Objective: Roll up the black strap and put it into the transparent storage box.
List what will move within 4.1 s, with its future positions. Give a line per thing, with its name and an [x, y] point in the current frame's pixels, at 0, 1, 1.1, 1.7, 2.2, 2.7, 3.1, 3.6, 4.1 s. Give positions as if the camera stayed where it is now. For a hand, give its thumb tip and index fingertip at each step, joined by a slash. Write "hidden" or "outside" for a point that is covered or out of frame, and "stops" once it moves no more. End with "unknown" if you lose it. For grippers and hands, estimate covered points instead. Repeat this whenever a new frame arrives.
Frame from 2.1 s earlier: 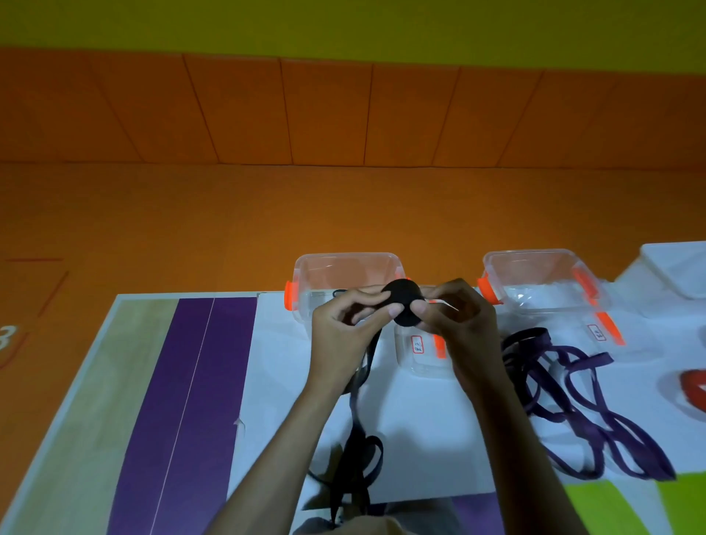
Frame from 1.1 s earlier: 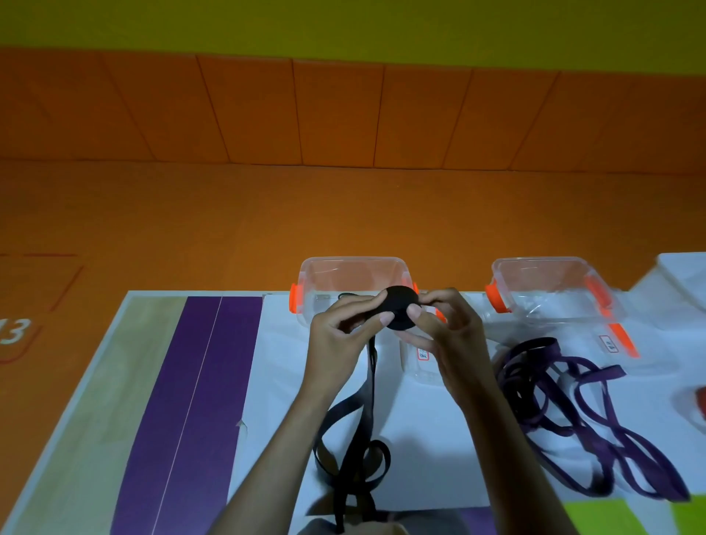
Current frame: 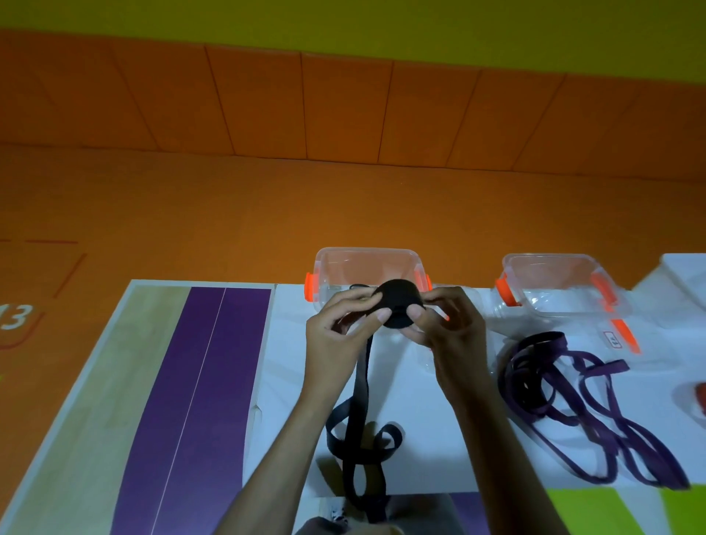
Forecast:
black strap: [397, 302] [402, 309] [405, 304] [407, 310] [419, 302] [420, 295] [416, 297] [411, 301] [402, 307]
left hand: [384, 313]/[378, 300] [391, 310]/[382, 292] [391, 308]/[386, 289] [398, 314]/[391, 294] [406, 310]/[398, 289] [402, 310]/[395, 289] [397, 310]/[391, 290] [392, 308]/[386, 292] [388, 310]/[380, 286]
right hand: [411, 312]/[421, 304] [412, 311]/[429, 316] [417, 304]/[430, 302] [421, 309]/[430, 312] [433, 304]/[449, 299] [433, 296]/[451, 297] [430, 298]/[447, 306] [431, 303]/[439, 298] [417, 307]/[429, 305]

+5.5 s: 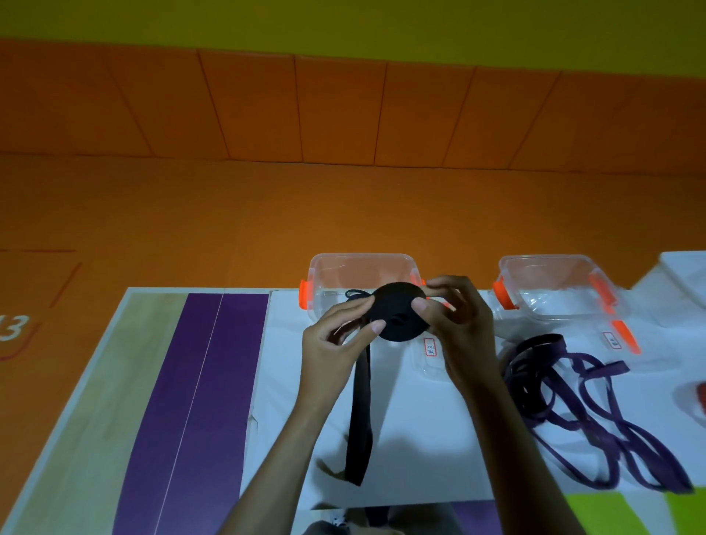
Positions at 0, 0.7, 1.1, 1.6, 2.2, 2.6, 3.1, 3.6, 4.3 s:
black strap: [397, 311] [400, 316] [402, 316] [399, 319] [395, 325] [390, 324] [382, 325] [383, 337] [384, 330]
left hand: [379, 325]/[373, 301] [385, 323]/[378, 303] [382, 325]/[376, 306] [378, 324]/[374, 303] [377, 327]/[368, 312] [367, 325]/[362, 306] [362, 324]/[355, 303] [361, 328]/[357, 315] [364, 321]/[358, 313]
right hand: [414, 304]/[425, 293] [414, 315]/[431, 310] [422, 310]/[434, 302] [421, 313]/[424, 310] [409, 319]/[422, 314] [415, 319]/[422, 310] [404, 325]/[417, 326] [399, 324]/[414, 324] [398, 318]/[417, 322]

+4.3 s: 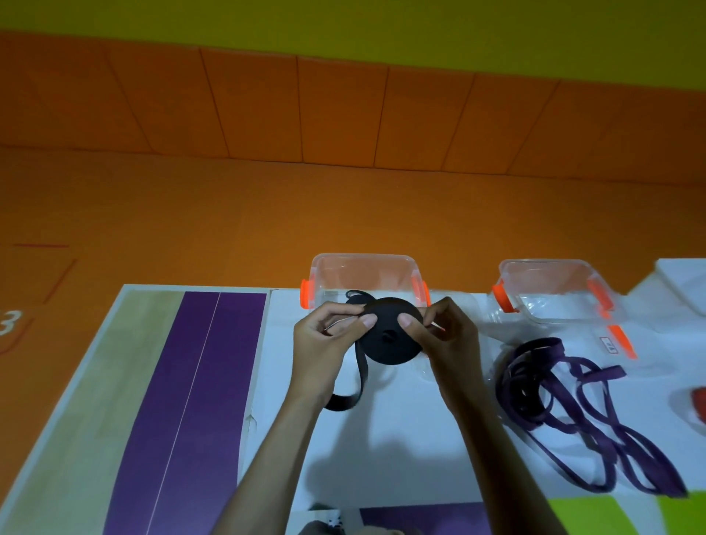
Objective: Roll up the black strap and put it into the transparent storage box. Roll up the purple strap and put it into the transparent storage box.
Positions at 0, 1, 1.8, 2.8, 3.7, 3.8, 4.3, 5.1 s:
black strap: [389, 330] [376, 324] [378, 321] [369, 300] [362, 311] [365, 305] stops
purple strap: [570, 409] [570, 409] [570, 409] [570, 409] [570, 409] [570, 409] [570, 409] [541, 422]
left hand: [370, 321]/[364, 313] [348, 322]/[345, 303] [355, 319]/[346, 317] [360, 282]/[353, 273] [357, 292]/[345, 286] [355, 290]/[348, 283] [420, 339]/[427, 325] [554, 393]/[549, 384]
right hand: [404, 318]/[423, 322] [390, 312]/[395, 300] [391, 308]/[394, 293] [386, 291]/[388, 288] [381, 295]/[386, 297] [387, 284]/[388, 283] [497, 359]/[495, 357] [620, 382]/[627, 373]

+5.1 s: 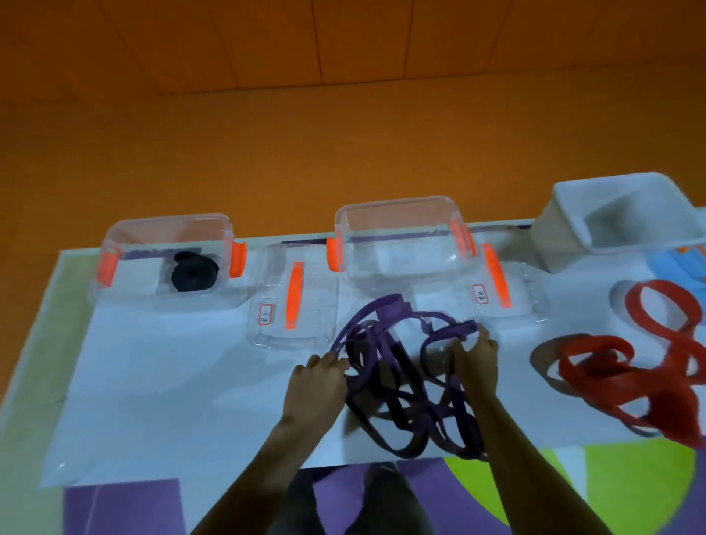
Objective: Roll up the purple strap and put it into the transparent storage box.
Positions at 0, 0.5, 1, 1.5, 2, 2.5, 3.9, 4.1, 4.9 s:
purple strap: [404, 375] [410, 374] [418, 375] [420, 349] [428, 343] [413, 336] [414, 351] [410, 356] hidden
left hand: [338, 369]/[345, 356] [369, 357]/[375, 351] [440, 345]/[423, 291] [467, 259]/[465, 265] [472, 286]/[450, 269] [444, 234]/[443, 238] [419, 311]/[416, 280] [402, 320]/[403, 288] unknown
right hand: [457, 340]/[473, 328] [466, 332]/[472, 325] [463, 325]/[470, 303] [430, 329]/[444, 288] [473, 257]/[473, 269] [452, 312]/[461, 312] [422, 275]/[431, 273] [424, 278]/[434, 274] unknown

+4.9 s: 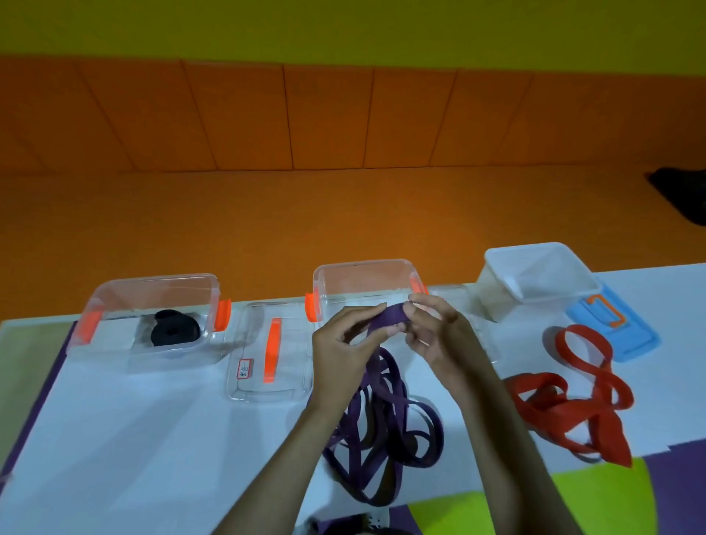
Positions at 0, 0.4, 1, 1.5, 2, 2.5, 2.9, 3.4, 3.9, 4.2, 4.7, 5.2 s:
purple strap: hidden hidden [419, 381] [429, 387] [433, 398] [432, 395] [425, 386] [422, 380] [416, 378] [416, 376] [422, 372] [415, 373]

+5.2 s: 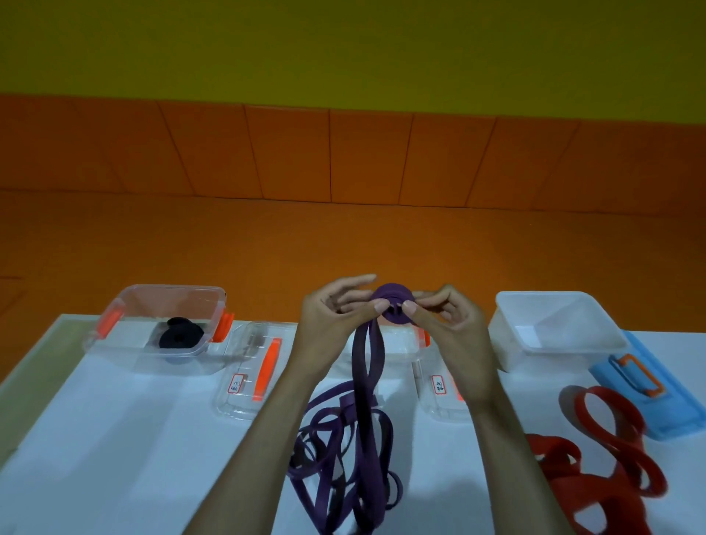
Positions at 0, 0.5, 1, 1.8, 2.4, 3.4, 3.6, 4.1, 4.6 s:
purple strap: [362, 403] [358, 412] [366, 414] [365, 407] [368, 394] [379, 396] [379, 396] [380, 401] [373, 403]
left hand: [384, 304]/[376, 281] [396, 320]/[390, 307] [397, 323]/[389, 304] [395, 323]/[387, 300] [394, 316]/[389, 296] [401, 319]/[395, 299] [403, 319]/[397, 302] [399, 327]/[394, 308] [395, 330]/[390, 314]
right hand: [407, 306]/[418, 310] [409, 314]/[424, 321] [416, 303]/[421, 294] [412, 312]/[416, 311] [421, 302]/[429, 303] [426, 303]/[427, 297] [423, 311]/[432, 308] [417, 321]/[424, 311] [419, 322]/[434, 321]

